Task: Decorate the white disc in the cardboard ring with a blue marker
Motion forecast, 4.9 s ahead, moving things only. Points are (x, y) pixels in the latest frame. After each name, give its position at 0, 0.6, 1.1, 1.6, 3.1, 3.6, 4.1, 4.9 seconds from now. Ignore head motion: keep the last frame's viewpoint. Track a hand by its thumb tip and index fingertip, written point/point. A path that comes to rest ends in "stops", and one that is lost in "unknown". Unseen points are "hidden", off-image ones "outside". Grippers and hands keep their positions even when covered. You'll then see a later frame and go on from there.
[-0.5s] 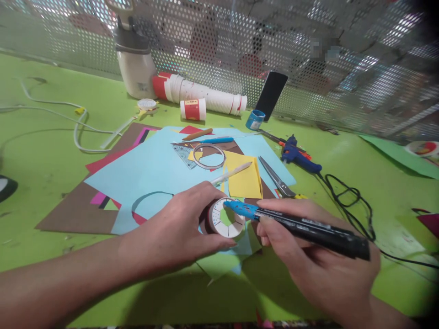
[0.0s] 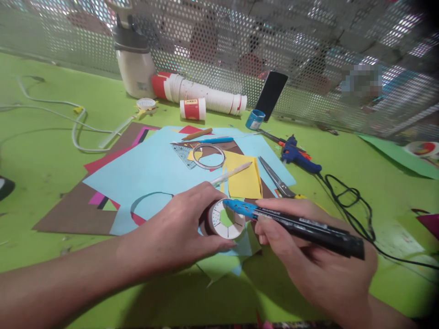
black marker with blue tip: (294, 226) (291, 227) (287, 234) (345, 256) (286, 227) (283, 228) (281, 232) (314, 239)
left hand: (230, 237)/(229, 210) (227, 236)/(227, 211) (227, 233)/(228, 212) (226, 232)/(227, 209) (218, 230)/(232, 209) stops
right hand: (261, 221)/(259, 209) (259, 217)/(258, 210) (254, 226)/(258, 220) (291, 243)/(292, 223) (258, 223)/(254, 215) (258, 223)/(252, 215) (255, 226)/(251, 217) (274, 222)/(272, 216)

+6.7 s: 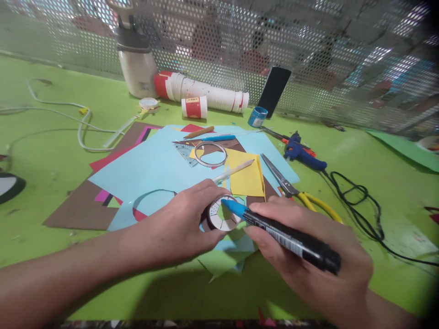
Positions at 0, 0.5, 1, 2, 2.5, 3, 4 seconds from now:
black marker with blue tip: (281, 233) (317, 235) (292, 228) (285, 226) (285, 231) (344, 228) (306, 218)
right hand: (253, 226)/(251, 220) (275, 225)/(281, 215) (259, 224)/(266, 216) (257, 218)/(261, 215) (254, 223)/(260, 218) (303, 217)/(302, 201) (269, 211)/(268, 210)

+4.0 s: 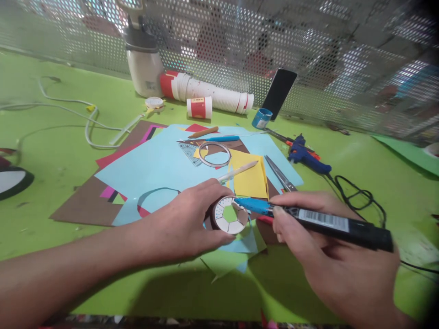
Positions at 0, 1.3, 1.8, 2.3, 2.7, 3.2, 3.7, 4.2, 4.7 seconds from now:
black marker with blue tip: (313, 220) (297, 228) (295, 228) (292, 225) (293, 231) (331, 235) (301, 228) (295, 228) (294, 228)
right hand: (275, 212)/(274, 211) (265, 218)/(262, 215) (262, 219)/(259, 213) (259, 218)/(258, 215) (262, 220)/(260, 222) (272, 220)/(275, 209) (263, 218)/(265, 216) (263, 216)/(263, 218) (260, 218)/(263, 219)

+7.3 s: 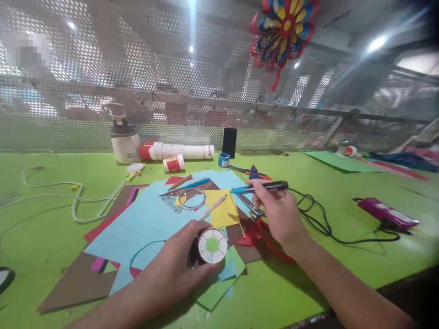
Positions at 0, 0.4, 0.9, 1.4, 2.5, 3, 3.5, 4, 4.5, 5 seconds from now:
black marker with blue tip: (259, 188) (252, 146) (228, 151) (229, 147) (257, 215) (255, 239) (249, 242) stops
left hand: (214, 261)/(215, 235) (212, 264)/(216, 240) (209, 271)/(215, 242) (208, 271)/(215, 244) (216, 267)/(213, 241) stops
right hand: (254, 183)/(248, 184) (247, 144)/(247, 144) (223, 144)/(226, 144) (227, 138)/(229, 138) (250, 211)/(243, 212) (239, 246)/(235, 236) (237, 250)/(232, 238) stops

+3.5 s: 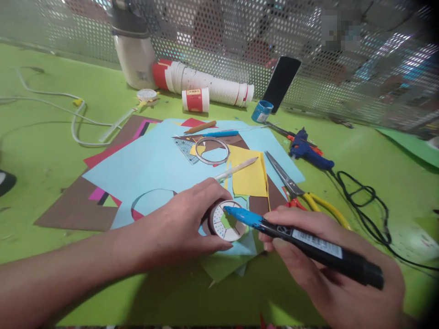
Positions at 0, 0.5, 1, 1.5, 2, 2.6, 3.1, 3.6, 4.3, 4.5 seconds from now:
black marker with blue tip: (303, 242) (298, 240) (297, 239) (296, 239) (295, 238) (292, 240) (292, 242) (327, 250) (300, 242) (300, 241)
right hand: (272, 241)/(272, 224) (268, 241)/(267, 225) (270, 238)/(268, 223) (267, 239)/(265, 220) (266, 238)/(263, 220) (268, 233)/(263, 222) (265, 235)/(262, 224) (288, 237)/(285, 222) (272, 233)/(269, 225) (271, 234)/(268, 222)

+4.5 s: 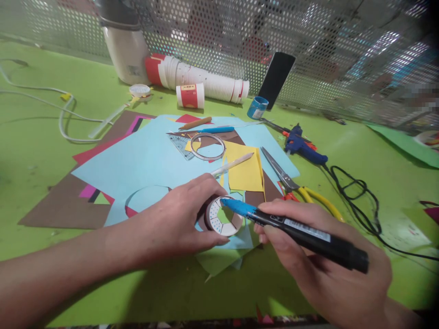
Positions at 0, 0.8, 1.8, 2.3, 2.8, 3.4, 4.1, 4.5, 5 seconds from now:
black marker with blue tip: (294, 231) (293, 231) (289, 235) (294, 233) (309, 234) (297, 231) (293, 229) (292, 231) (316, 236)
right hand: (266, 225)/(263, 214) (265, 226)/(262, 217) (261, 229)/(260, 222) (270, 229)/(267, 219) (280, 221)/(274, 212) (268, 222)/(266, 213) (263, 223)/(265, 211) (261, 224)/(264, 219) (281, 227)/(285, 206)

